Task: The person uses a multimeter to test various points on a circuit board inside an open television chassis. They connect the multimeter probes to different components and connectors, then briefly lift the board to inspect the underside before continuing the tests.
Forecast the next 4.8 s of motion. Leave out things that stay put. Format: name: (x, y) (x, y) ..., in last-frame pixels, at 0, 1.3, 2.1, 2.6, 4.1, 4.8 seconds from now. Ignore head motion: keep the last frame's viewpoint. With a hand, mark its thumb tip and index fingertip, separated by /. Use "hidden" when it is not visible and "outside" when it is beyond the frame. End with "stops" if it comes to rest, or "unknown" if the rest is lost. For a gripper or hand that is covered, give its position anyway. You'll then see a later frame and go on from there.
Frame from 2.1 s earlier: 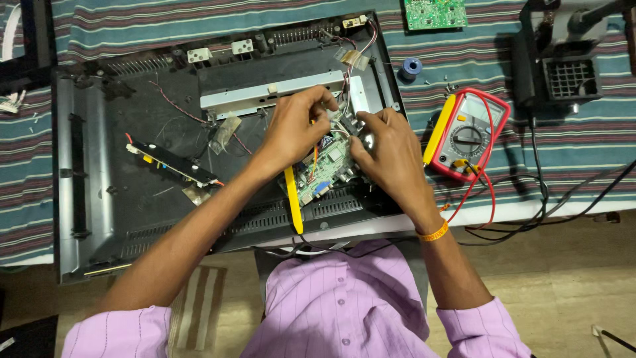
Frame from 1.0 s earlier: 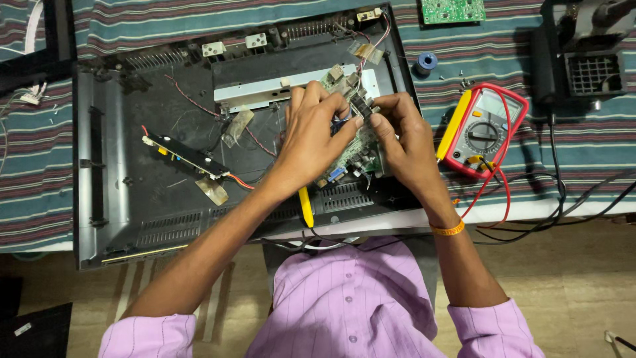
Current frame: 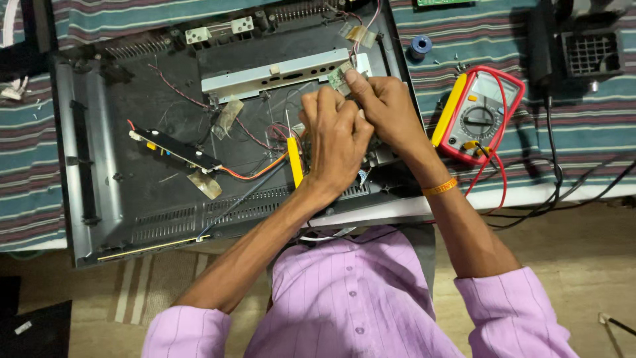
green TV main board with blue VGA port: (366, 144) (367, 146) (361, 146) (341, 128) (357, 140) (357, 142)
yellow probe with red lead: (449, 109) (449, 109) (449, 109) (449, 109) (443, 109) (479, 72)
orange and yellow wire with connector: (273, 164) (272, 162) (270, 161) (251, 175) (262, 172) (263, 171)
left hand: (367, 117)/(356, 120) (363, 123)/(351, 127) (360, 115)/(345, 124) (331, 94)/(323, 104) (353, 127)/(346, 123) (352, 129)/(348, 128)
right hand: (351, 76)/(363, 113) (352, 74)/(369, 112) (349, 71)/(364, 107) (386, 61)/(363, 107) (433, 120)/(448, 87) (456, 92)/(482, 61)

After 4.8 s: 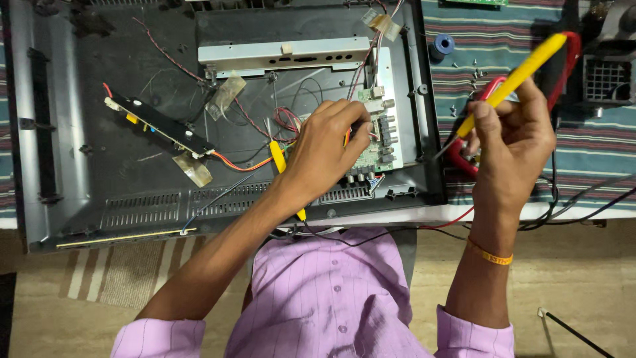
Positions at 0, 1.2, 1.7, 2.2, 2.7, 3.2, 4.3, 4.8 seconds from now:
green TV main board with blue VGA port: (370, 141) (341, 151) (343, 141) (350, 139) (355, 139) (357, 141) hidden hidden
yellow probe with red lead: (511, 86) (433, 107) stops
orange and yellow wire with connector: (264, 162) (346, 145) (314, 125) (361, 129) (373, 132) (373, 134) (375, 133) (377, 130)
left hand: (367, 127)/(363, 125) (375, 86)/(361, 74) (384, 86)/(365, 68) (385, 92)/(356, 91) (394, 87)/(368, 88) (393, 89)/(377, 82) unknown
right hand: (482, 102)/(511, 73) (367, 143)/(366, 114) (374, 123)/(370, 111) (381, 116)/(378, 116) (386, 113)/(385, 111) (378, 118)/(380, 117) (386, 102)/(394, 119) (389, 88)/(406, 110)

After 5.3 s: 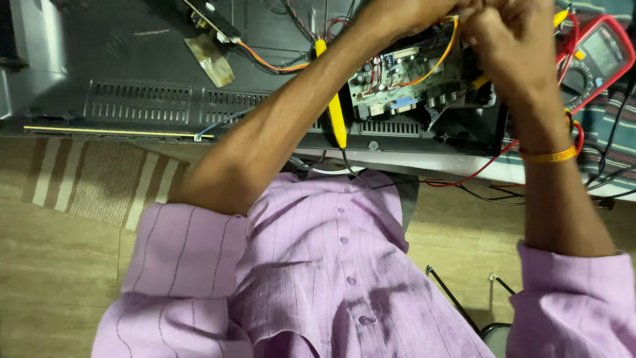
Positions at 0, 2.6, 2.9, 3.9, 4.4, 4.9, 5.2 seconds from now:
green TV main board with blue VGA port: hidden (405, 75) (405, 72) (425, 64) stops
yellow probe with red lead: (558, 20) (558, 20) (558, 20) (558, 20) (590, 137) (278, 161) (262, 134)
orange and yellow wire with connector: (444, 55) (451, 47) (445, 50) (369, 42) stops
right hand: (475, 13)/(465, 30) (514, 38)/(509, 26) (498, 28)/(500, 21) (548, 70)/(571, 43) (569, 132)/(588, 144) (620, 179)/(626, 181) outside

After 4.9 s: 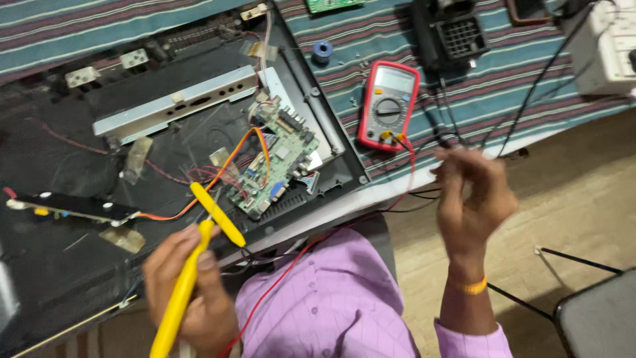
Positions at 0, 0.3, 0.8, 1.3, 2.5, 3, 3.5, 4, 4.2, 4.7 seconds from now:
yellow probe with red lead: (182, 293) (203, 261) (213, 240) (217, 229) (223, 277) (187, 299) outside (182, 340) (182, 314) (214, 250)
yellow probe with black lead: (218, 214) (218, 214) (218, 214) (218, 214) (218, 214) (218, 214) (218, 214) (207, 213) (257, 177) (433, 152)
left hand: (204, 245)/(193, 232) (205, 257)/(199, 245) (212, 235)/(208, 222) (225, 231)/(223, 220) (242, 240)/(240, 229) (205, 257)/(205, 245) (158, 330)/(161, 302) (191, 296)/(186, 285) (198, 270)/(182, 264) (245, 226)/(234, 217)
right hand: (451, 160)/(457, 158) (498, 141)/(501, 135) (622, 8)/outside outside (588, 27)/(600, 20) (399, 203)/(394, 198) (304, 256)/(300, 248) (230, 238)/(214, 219) (313, 200)/(290, 190) (432, 182)/(446, 164)

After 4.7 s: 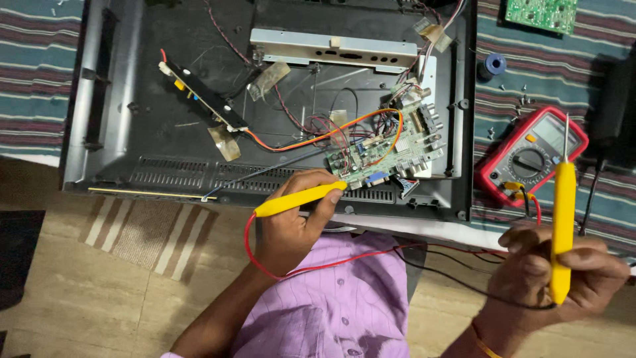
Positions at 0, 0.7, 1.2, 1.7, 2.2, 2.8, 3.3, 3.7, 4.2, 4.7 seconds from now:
yellow probe with red lead: (298, 199) (298, 195) (293, 199) (292, 199) (292, 199) (286, 198) (287, 197) (292, 198) (291, 199) (284, 198)
yellow probe with black lead: (562, 233) (504, 209) (458, 199) (464, 198) (466, 194) (471, 183) (475, 188) (471, 189) (455, 194) (450, 194)
right hand: (543, 260)/(566, 251) (488, 195)/(495, 186) (436, 168)/(448, 156) (439, 162)/(448, 154) (440, 161)/(447, 151) (442, 153)/(448, 149) (450, 149)/(453, 134) (441, 147)/(453, 143) (428, 152)/(439, 151) (425, 152)/(436, 146)

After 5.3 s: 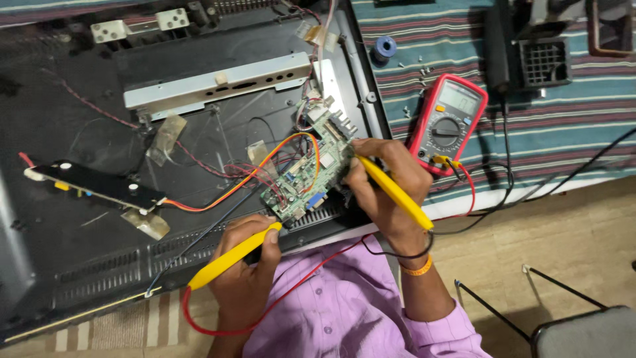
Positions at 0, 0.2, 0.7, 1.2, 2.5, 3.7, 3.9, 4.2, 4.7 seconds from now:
yellow probe with black lead: (395, 192) (408, 178) (415, 154) (414, 155) (416, 164) (402, 167) (410, 165) (408, 165) (399, 166)
right hand: (356, 158)/(363, 148) (364, 146)/(365, 139) (362, 126)/(375, 140) (360, 130)/(372, 140) (361, 131)/(373, 142) (353, 135)/(364, 144) (357, 133)/(365, 142) (356, 132)/(364, 140) (351, 135)/(362, 143)

